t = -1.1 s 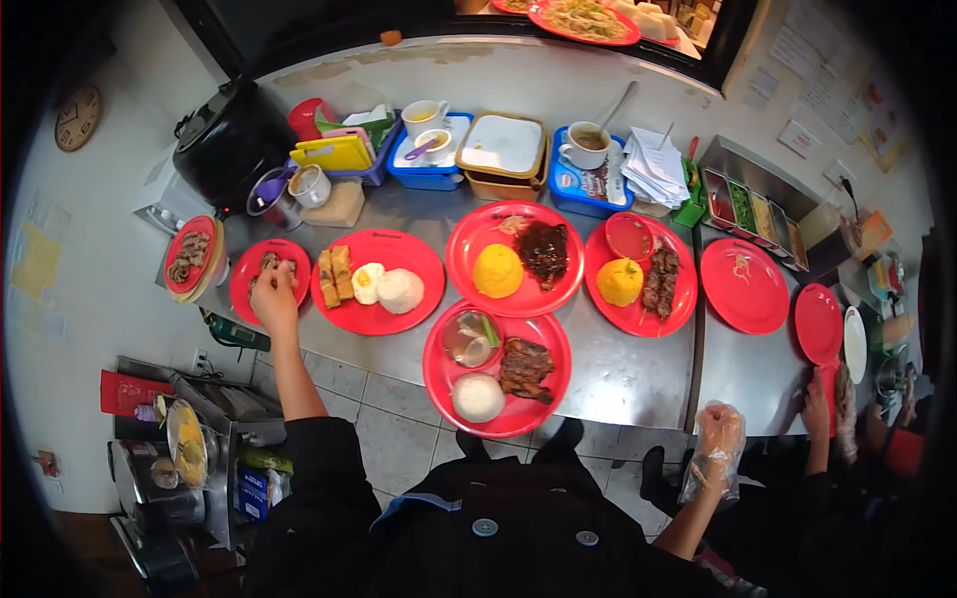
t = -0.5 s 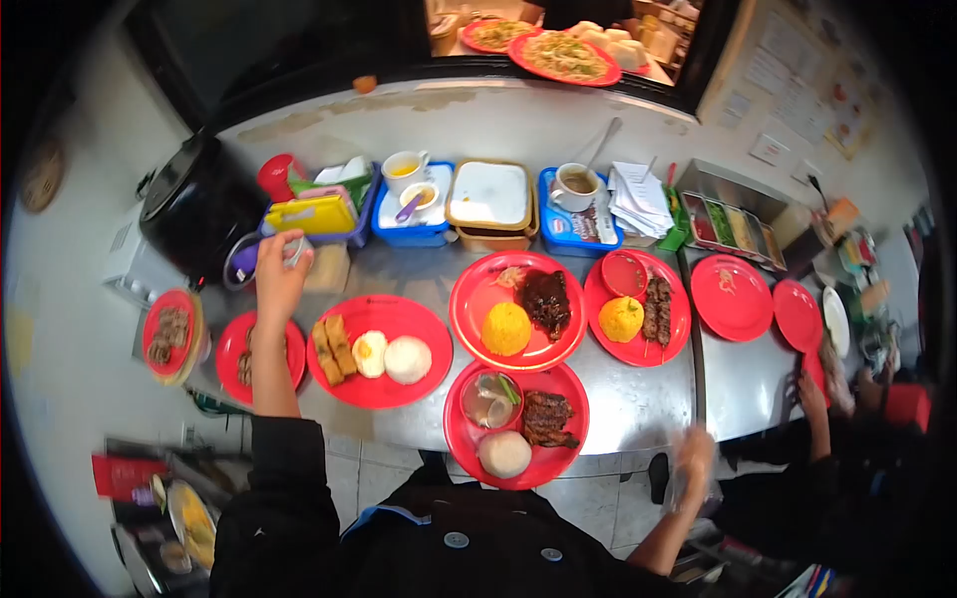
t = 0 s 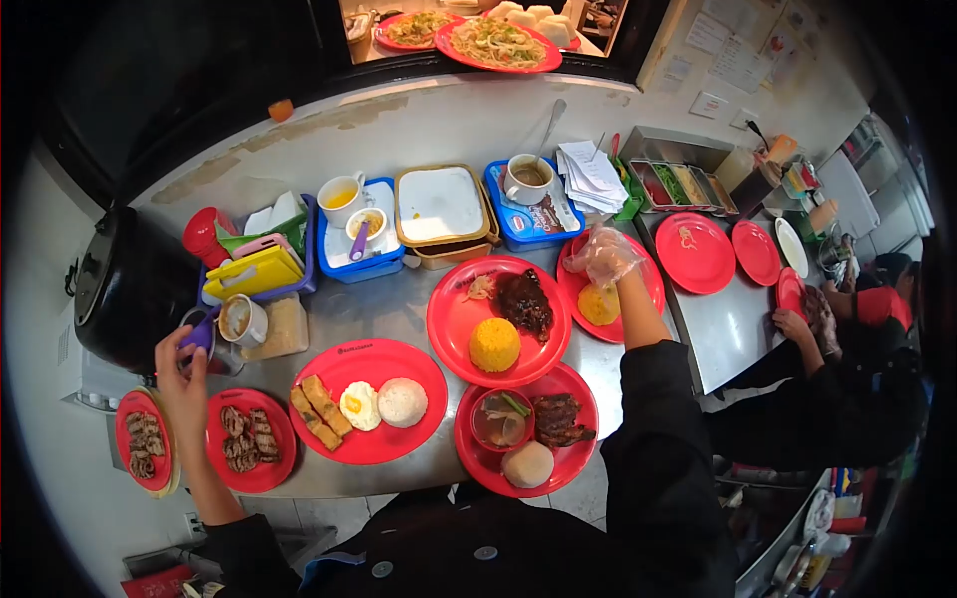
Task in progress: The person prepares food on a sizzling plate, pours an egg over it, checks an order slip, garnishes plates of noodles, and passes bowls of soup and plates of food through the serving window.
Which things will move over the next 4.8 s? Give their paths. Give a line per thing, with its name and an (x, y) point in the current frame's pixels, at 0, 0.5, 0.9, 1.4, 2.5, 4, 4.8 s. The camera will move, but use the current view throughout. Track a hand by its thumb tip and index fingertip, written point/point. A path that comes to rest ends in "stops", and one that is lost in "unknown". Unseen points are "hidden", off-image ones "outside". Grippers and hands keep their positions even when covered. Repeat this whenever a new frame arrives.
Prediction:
small red bowl: (588, 251) (600, 243) (452, 179) (120, 230) (547, 229) (595, 255) (595, 255)
black soup warmer lid: (93, 269) (93, 269) (83, 279) (65, 228) (88, 286) (92, 270) (92, 270)
left hand: (197, 350)/(189, 329) (166, 373)/(151, 354) (86, 317)/(77, 310) (43, 230)/(39, 230) (121, 276)/(115, 265) (328, 216)/(318, 202) (204, 243)/(191, 209)
right hand: (570, 267)/(596, 246) (588, 252)/(610, 235) (412, 229)/(434, 156) (99, 267)/(114, 224) (516, 238)/(577, 213) (641, 407)/(646, 400) (561, 412)/(568, 408)

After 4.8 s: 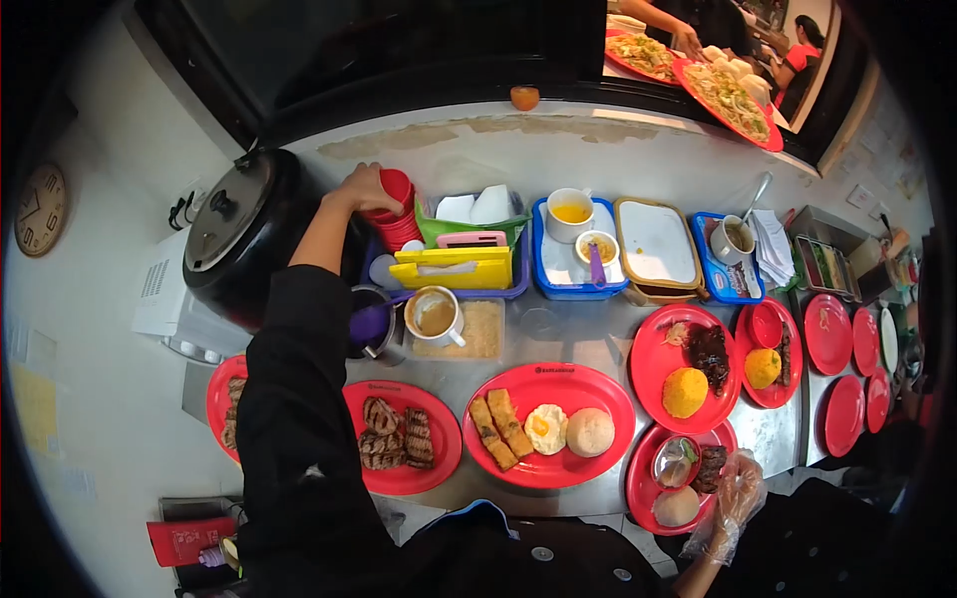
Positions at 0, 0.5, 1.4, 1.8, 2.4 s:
small red bowl: (389, 188) (333, 282) (680, 353) (715, 378) hidden
left hand: (397, 216)/(377, 172) (361, 287)/(304, 276) (661, 377)/(695, 325) (702, 416)/(731, 355) outside
right hand: (736, 464)/(739, 462) (731, 464)/(736, 456) (746, 512)/(746, 511) (741, 529)/(750, 518) outside

